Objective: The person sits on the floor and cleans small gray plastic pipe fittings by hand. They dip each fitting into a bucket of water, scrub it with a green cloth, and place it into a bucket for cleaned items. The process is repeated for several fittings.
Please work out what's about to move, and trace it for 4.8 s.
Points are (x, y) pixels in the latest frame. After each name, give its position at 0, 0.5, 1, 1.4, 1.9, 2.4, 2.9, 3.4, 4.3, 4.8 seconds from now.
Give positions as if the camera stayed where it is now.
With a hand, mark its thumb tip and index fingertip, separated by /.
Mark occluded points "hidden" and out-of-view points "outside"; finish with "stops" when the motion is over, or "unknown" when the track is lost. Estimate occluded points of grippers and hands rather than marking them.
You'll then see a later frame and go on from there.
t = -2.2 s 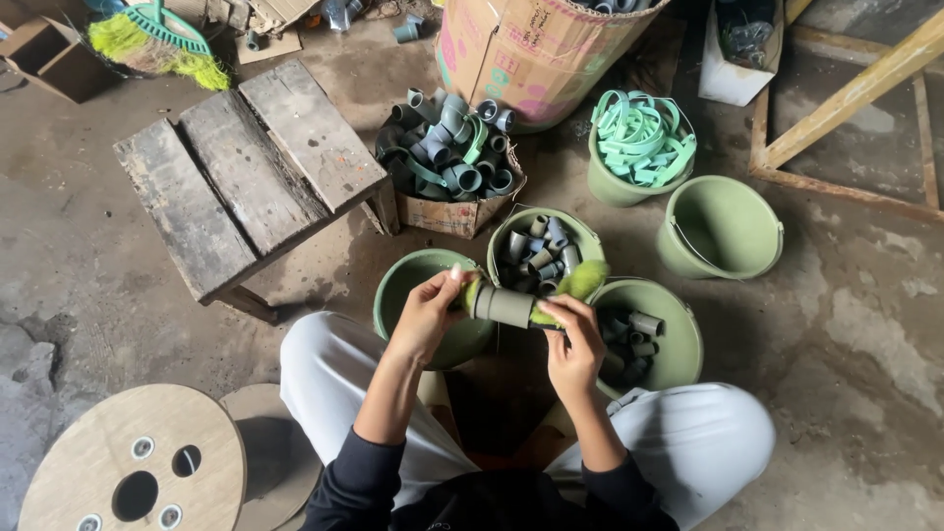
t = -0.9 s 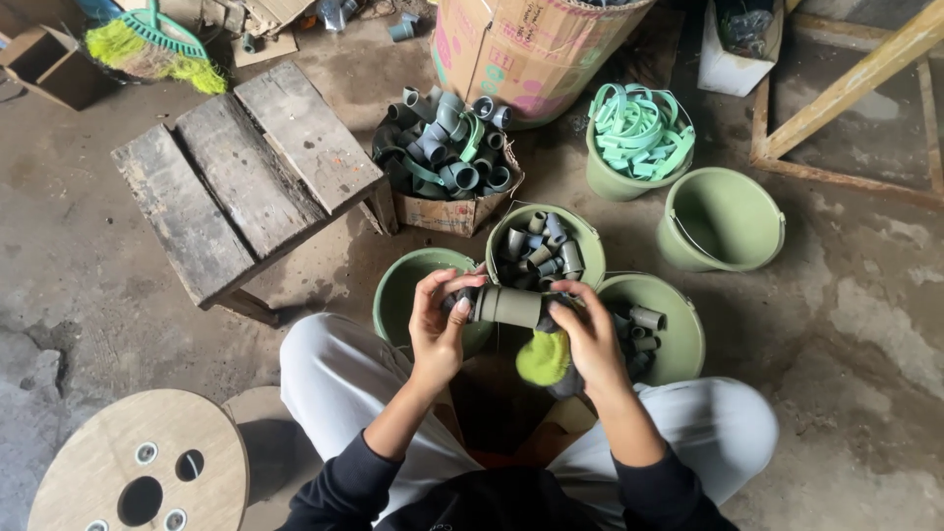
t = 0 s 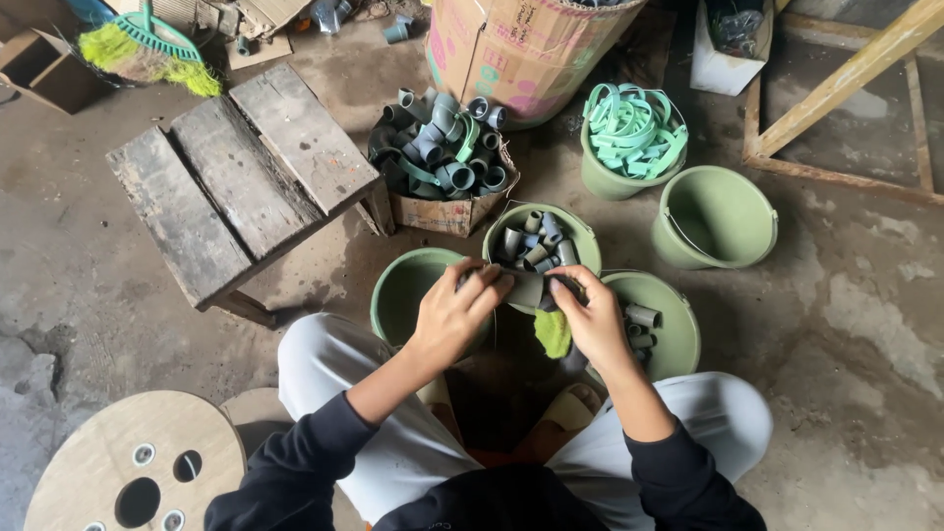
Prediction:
green and black cloth: (555, 324) (545, 310) (601, 267) (581, 289) (500, 305) (506, 291) (507, 290) (511, 288) (509, 350) (517, 368)
gray straight pipe coupling: (521, 289) (505, 310) (495, 336) (488, 303) (484, 284) (483, 295) (489, 313) (488, 308) (489, 316) (489, 308)
left hand: (500, 291)/(511, 283) (520, 335)/(523, 286) (496, 336)/(504, 312) (471, 285)/(498, 266) (475, 277)/(499, 266) (456, 280)/(475, 255) (474, 275)/(495, 278) (499, 280)/(504, 274) (449, 288)/(494, 287) (443, 283)/(471, 261)
right hand: (554, 283)/(547, 274) (545, 302)/(535, 303) (687, 248)/(669, 223) (648, 250)/(636, 245) (484, 314)/(498, 298) (499, 306)/(505, 274) (515, 306)/(513, 277) (515, 299)/(511, 277) (520, 297)/(524, 292) (520, 298)/(509, 281)

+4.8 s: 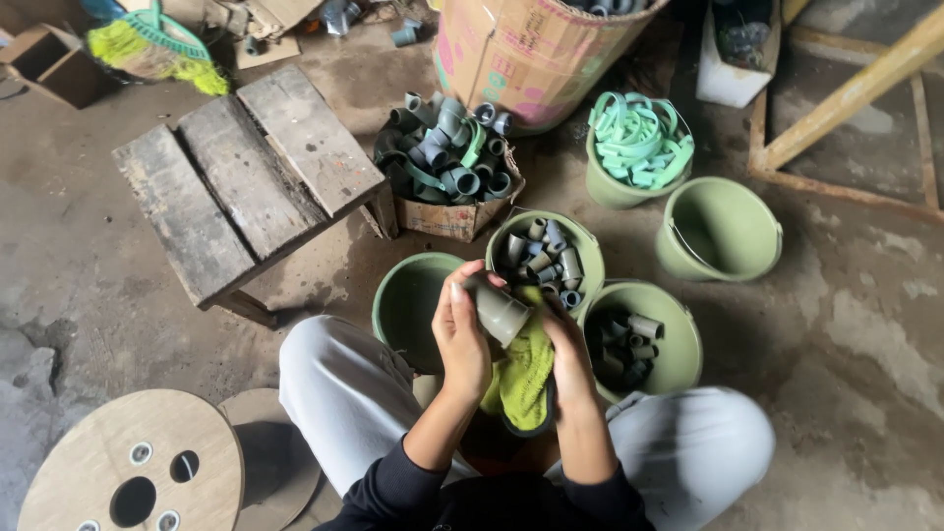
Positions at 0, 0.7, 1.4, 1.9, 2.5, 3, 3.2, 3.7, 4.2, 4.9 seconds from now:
green and black cloth: (524, 372) (505, 380) (555, 312) (581, 407) (570, 398) (591, 398) (598, 369) (612, 359) (611, 344) (558, 317)
gray straight pipe coupling: (497, 311) (503, 309) (518, 305) (555, 339) (557, 337) (584, 325) (602, 322) (619, 338) (633, 351) (633, 351)
left hand: (452, 285)/(480, 263) (483, 272)/(504, 262) (511, 300)/(511, 294) (539, 361)/(551, 312) (561, 346)/(559, 328) (595, 334)/(600, 303) (613, 314)/(609, 287) (630, 325)/(617, 303) (601, 347)/(587, 338) (561, 299)/(571, 294)
right hand: (528, 302)/(517, 284) (525, 333)/(537, 310) (537, 327)/(534, 325) (576, 339)/(575, 314) (591, 355)/(602, 341) (608, 337)/(599, 331) (640, 337)/(621, 320) (655, 352)/(641, 346) (642, 334)/(637, 337) (543, 343)/(608, 279)

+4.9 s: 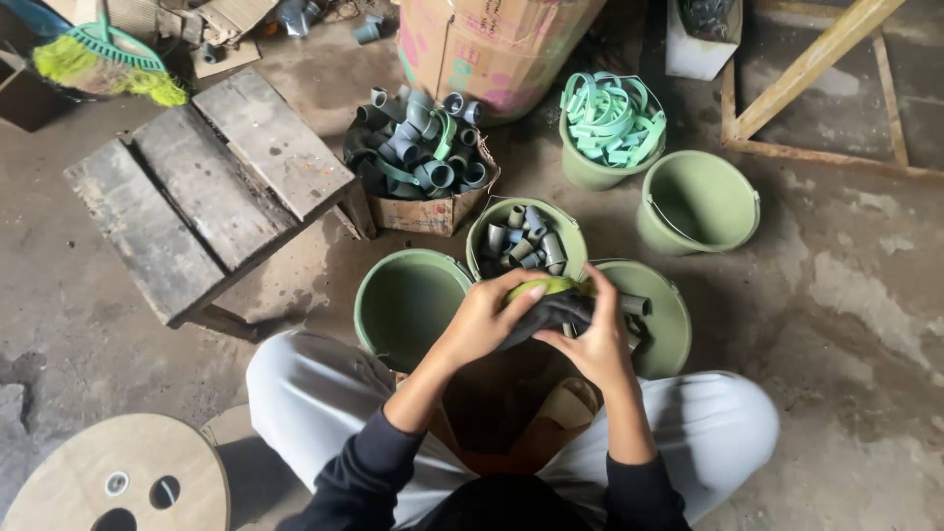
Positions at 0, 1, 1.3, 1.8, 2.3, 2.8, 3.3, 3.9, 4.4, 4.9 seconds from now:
green and black cloth: (544, 305) (503, 309) (498, 314) (546, 362) (542, 331) (538, 296) (512, 340) hidden hidden (573, 305)
left hand: (544, 286)/(555, 280) (458, 266)/(501, 253) (487, 280)/(512, 263) (588, 405)/(571, 405) (557, 369)/(565, 372) (521, 330)/(482, 287) (518, 301)/(530, 337) (569, 383)/(569, 387) (576, 393)/(569, 388) (573, 320)/(560, 301)
right hand: (532, 334)/(593, 262) (550, 331)/(526, 315) (516, 388)/(514, 322) (506, 302)/(525, 329) (505, 292)/(504, 312) (579, 234)/(559, 274) (532, 277)/(539, 294) (499, 312)/(508, 336) (500, 302)/(500, 331) (600, 266)/(588, 276)

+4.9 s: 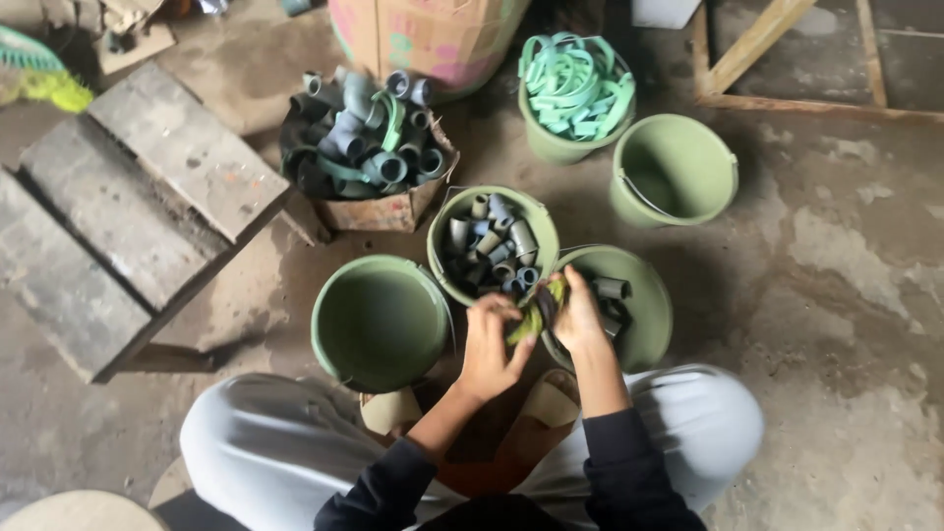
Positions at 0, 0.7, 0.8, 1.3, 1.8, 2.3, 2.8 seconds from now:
small gray pipe fitting: hidden hidden hidden (490, 243) (392, 285) (379, 323) (390, 321)
left hand: (534, 337)/(519, 317) (526, 283)/(516, 275) (504, 267)/(500, 262) (481, 250)/(481, 238) (382, 289)/(377, 280) (370, 321)/(368, 328) (382, 318)/(384, 331)
right hand: (564, 263)/(552, 276) (580, 276)/(583, 265) (565, 262)/(563, 250) (495, 242)/(498, 236) (398, 288)/(406, 284) (378, 321)/(391, 321) (388, 320)/(396, 321)

